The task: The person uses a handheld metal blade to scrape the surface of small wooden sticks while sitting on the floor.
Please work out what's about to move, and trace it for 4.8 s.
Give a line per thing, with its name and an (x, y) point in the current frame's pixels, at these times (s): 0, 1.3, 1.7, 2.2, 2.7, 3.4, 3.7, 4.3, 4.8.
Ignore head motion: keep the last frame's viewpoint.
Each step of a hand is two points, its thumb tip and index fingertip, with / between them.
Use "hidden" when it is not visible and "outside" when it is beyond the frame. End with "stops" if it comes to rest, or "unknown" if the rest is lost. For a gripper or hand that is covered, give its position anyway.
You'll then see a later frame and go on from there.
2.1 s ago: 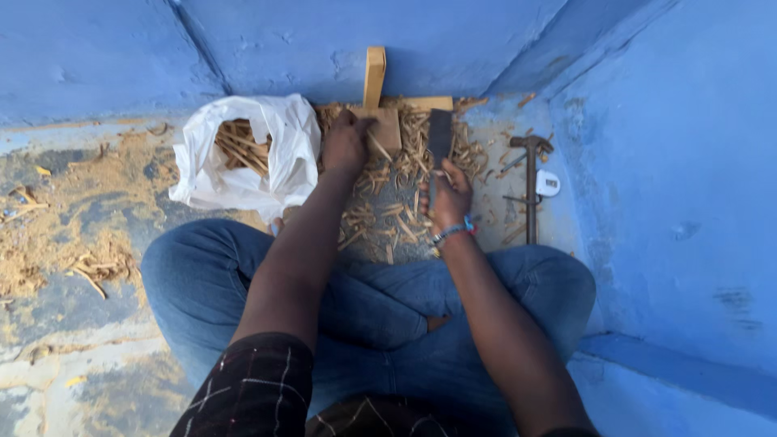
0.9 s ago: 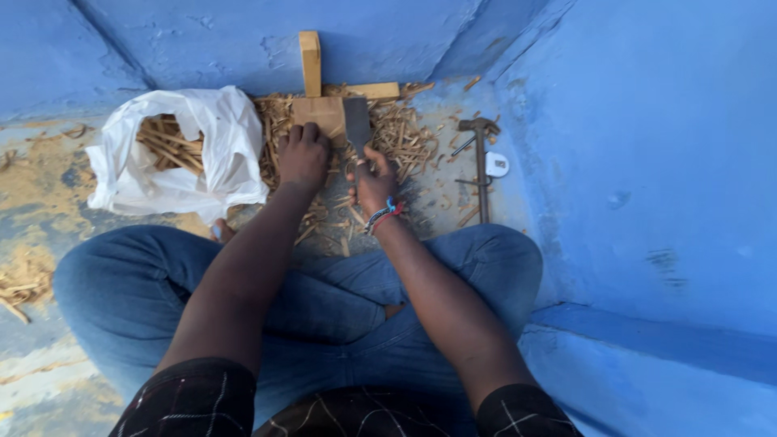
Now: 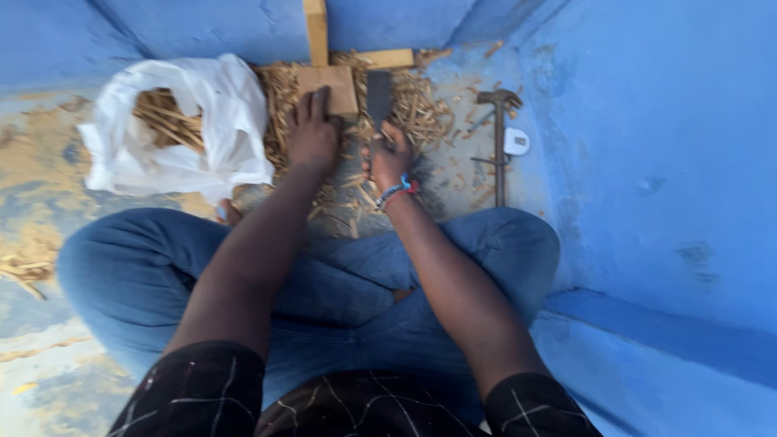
wide-bladed metal chisel: (378, 121) (369, 130) (361, 133) (355, 138) (350, 140) (354, 140) (355, 147) (350, 161) (346, 140)
left hand: (335, 130)/(334, 128) (327, 131)/(327, 122) (324, 127)/(327, 116) (320, 121)/(325, 115) (324, 124)/(326, 115) (330, 125)/(325, 90) (339, 144)/(341, 101) (346, 141)/(343, 109) (338, 122)/(341, 89)
right hand: (375, 133)/(381, 122) (364, 144)/(372, 132) (359, 150)/(364, 136) (353, 159)/(360, 142) (349, 161)/(356, 143) (348, 160)/(357, 142) (347, 169)/(357, 151) (347, 171)/(350, 158) (339, 151)/(344, 139)

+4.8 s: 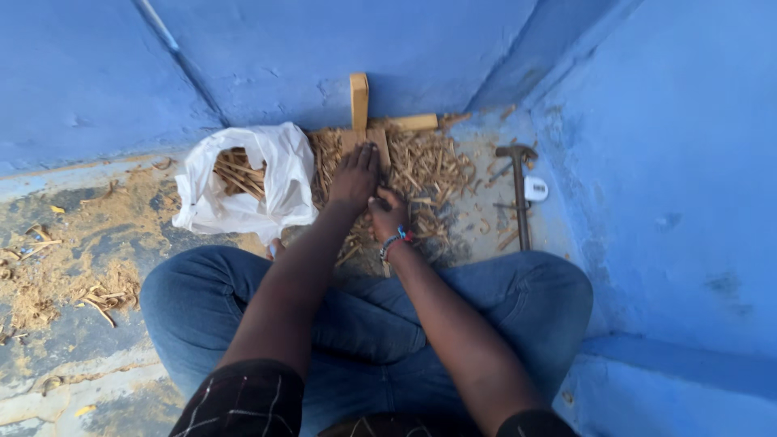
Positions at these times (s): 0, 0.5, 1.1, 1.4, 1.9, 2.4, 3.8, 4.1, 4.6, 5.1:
wide-bladed metal chisel: (376, 188) (376, 185) (372, 175) (376, 172) (392, 177) (383, 182) (373, 175) (374, 188) (372, 193) (376, 185)
left hand: (371, 173)/(374, 145) (370, 182)/(373, 165) (369, 175)/(370, 156) (367, 172)/(371, 146) (359, 168)/(365, 158) (359, 177)/(359, 144) (369, 174)/(368, 140) (372, 179)/(369, 146) (369, 179)/(364, 151) (373, 179)/(372, 145)
right hand: (370, 198)/(374, 188) (374, 197)/(377, 189) (375, 195)/(374, 188) (375, 188)/(377, 178) (389, 190)/(389, 182) (380, 197)/(384, 186) (372, 191)/(374, 175) (374, 198)/(375, 184) (373, 199)/(372, 187) (375, 195)/(376, 182)

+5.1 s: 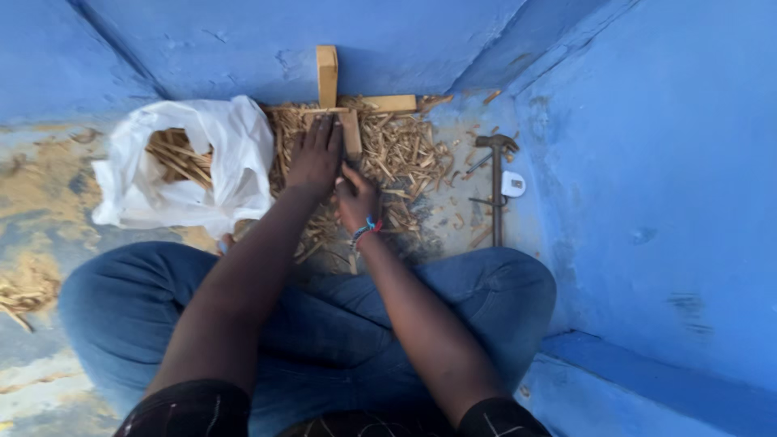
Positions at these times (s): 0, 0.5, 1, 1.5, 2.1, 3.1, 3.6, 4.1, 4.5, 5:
wide-bladed metal chisel: (340, 164) (353, 147) (351, 159) (347, 167) (340, 172) (344, 148) (361, 154) (340, 157) (330, 160) (323, 149)
left hand: (337, 156)/(336, 117) (307, 111)/(316, 100) (317, 136)/(319, 135) (322, 143)/(323, 130) (339, 168)/(335, 135) (323, 165)/(322, 122) (318, 150)/(323, 146) (315, 142)/(309, 118) (308, 141)/(293, 109) (309, 149)/(298, 117)
right hand: (339, 176)/(340, 160) (350, 173)/(358, 156) (348, 174)/(357, 157) (348, 177)/(353, 162) (341, 182)/(341, 170) (346, 163)/(349, 147) (358, 171)/(364, 157) (343, 175)/(344, 160) (336, 173)/(336, 161) (329, 166)/(331, 152)

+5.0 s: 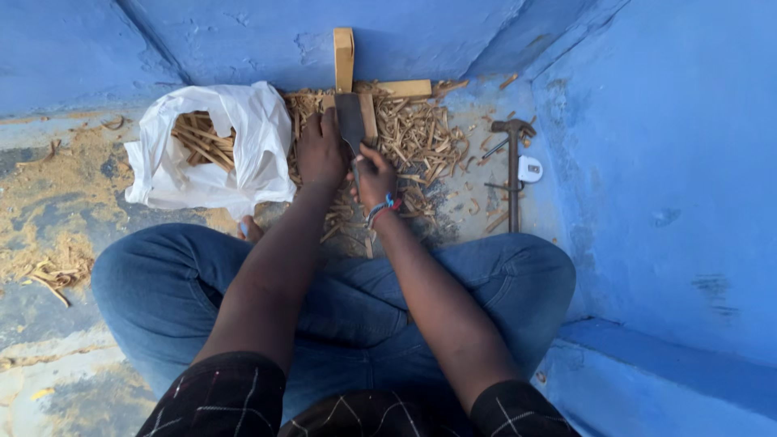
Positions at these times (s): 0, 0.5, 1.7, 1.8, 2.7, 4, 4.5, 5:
wide-bladed metal chisel: (353, 142) (383, 148) (425, 137) (433, 115) (550, 114) (528, 133) (522, 129) (516, 125)
thin wooden stick: hidden hidden hidden hidden hidden (390, 208) (410, 199) (413, 176)
left hand: (341, 142)/(331, 111) (352, 149)/(359, 131) (224, 166)/(203, 138) (215, 157)/(185, 127) (355, 209)/(362, 189) (394, 208)/(387, 213) (403, 206)/(404, 204) (409, 174)/(416, 154)
right hand: (359, 158)/(361, 146) (382, 164)/(386, 153) (422, 149)/(426, 138) (430, 134)/(437, 121) (553, 130)/(554, 118) (535, 145)/(533, 131) (526, 147)/(525, 133) (521, 145)/(519, 133)

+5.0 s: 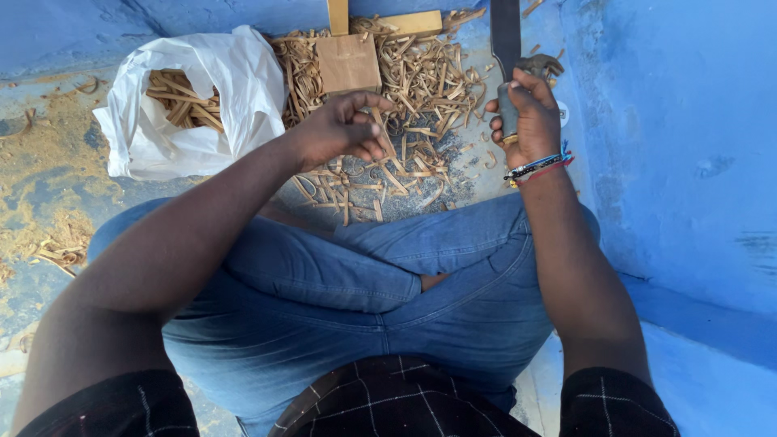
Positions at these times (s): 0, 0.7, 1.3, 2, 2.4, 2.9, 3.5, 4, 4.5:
wide-bladed metal chisel: (507, 63) (408, 55) (357, 114) (354, 126) (350, 136) (345, 137) (342, 139) (341, 138) (340, 130)
thin wooden stick: (382, 131) (327, 57) (320, 50) (323, 50) (319, 51) (321, 48) stops
left hand: (377, 129)/(387, 105) (318, 82)/(321, 78) (323, 87)/(319, 77) (320, 91)/(318, 72) (315, 89)/(322, 68) (317, 91)/(321, 66) (317, 88)/(324, 69) (317, 89)/(324, 68) (311, 89)/(322, 66)
right hand: (513, 87)/(512, 72) (411, 82)/(416, 63) (358, 137)/(361, 125) (360, 147)/(359, 135) (354, 151)/(357, 139) (352, 159)/(352, 146) stops

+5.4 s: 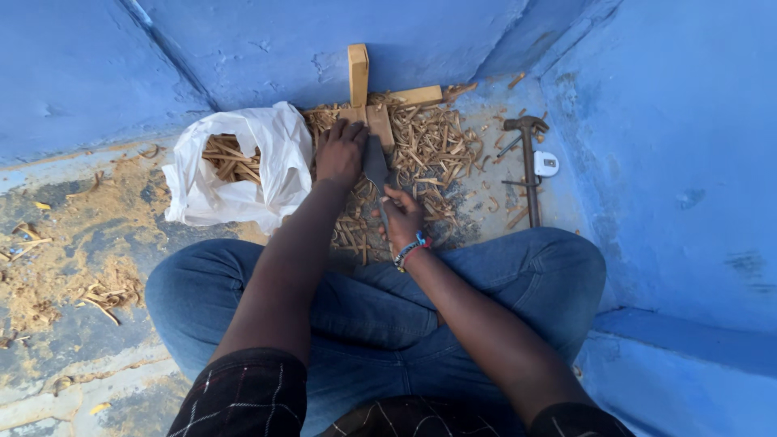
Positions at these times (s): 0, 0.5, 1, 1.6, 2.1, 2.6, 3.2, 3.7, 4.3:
wide-bladed metal chisel: (379, 181) (381, 173) (383, 160) (377, 142) (438, 129) (458, 139) (460, 138) (472, 146) (486, 154)
thin wooden stick: (364, 117) (365, 115) (367, 112) (371, 117) (374, 122) (390, 132) (427, 143) (481, 183) hidden
left hand: (358, 145)/(366, 126) (360, 147)/(367, 124) (362, 145)/(366, 117) (360, 152)/(365, 119) (372, 155)/(376, 139) (373, 131)/(381, 125) (403, 134)/(408, 131) (486, 184)/(482, 179) (455, 188)/(467, 155)
right hand: (382, 197)/(382, 187) (387, 188)/(386, 178) (388, 169)/(386, 162) (383, 150)/(383, 144) (438, 145)/(444, 136) (459, 156)/(461, 148) (463, 153)/(464, 145) (474, 163)/(475, 156) (490, 163)/(490, 157)

